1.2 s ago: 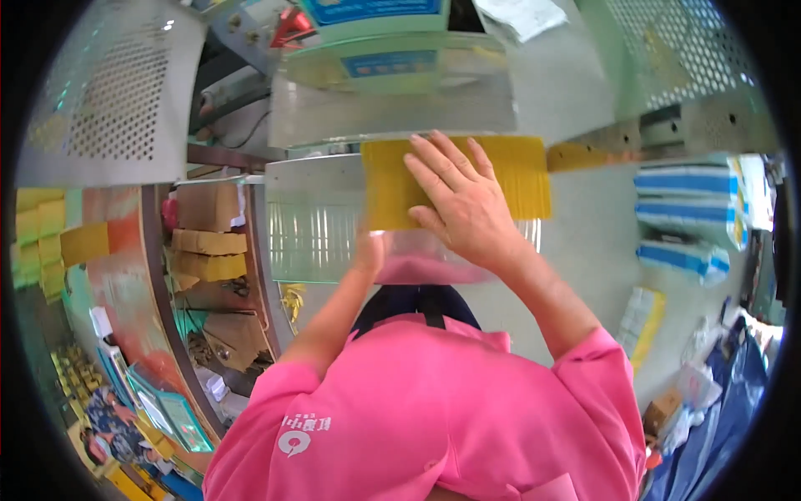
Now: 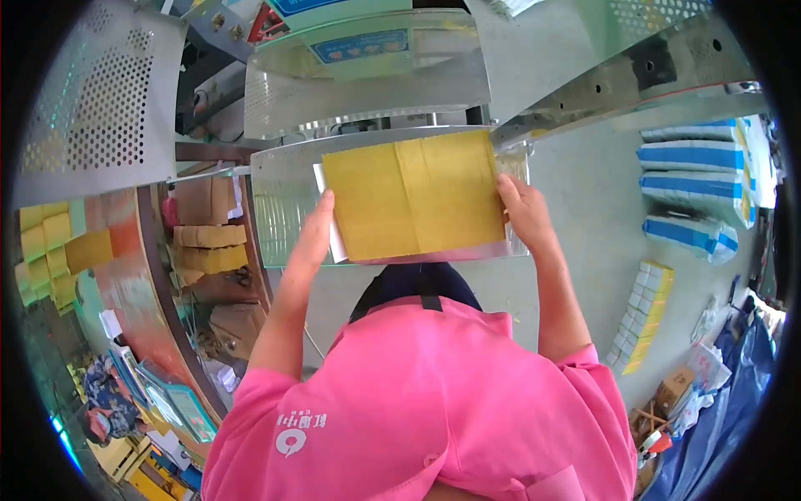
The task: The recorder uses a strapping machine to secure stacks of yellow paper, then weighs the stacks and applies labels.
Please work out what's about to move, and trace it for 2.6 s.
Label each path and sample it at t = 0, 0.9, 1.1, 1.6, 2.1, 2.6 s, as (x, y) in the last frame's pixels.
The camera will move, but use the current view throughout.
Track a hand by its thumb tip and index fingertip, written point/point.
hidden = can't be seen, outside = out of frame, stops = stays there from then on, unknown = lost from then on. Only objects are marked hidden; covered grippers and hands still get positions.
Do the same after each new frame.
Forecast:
left hand: (327, 193)/(346, 192) (330, 184)/(348, 190) (331, 185)/(346, 199) (335, 197)/(333, 209) (334, 188)/(353, 202) (325, 194)/(348, 196)

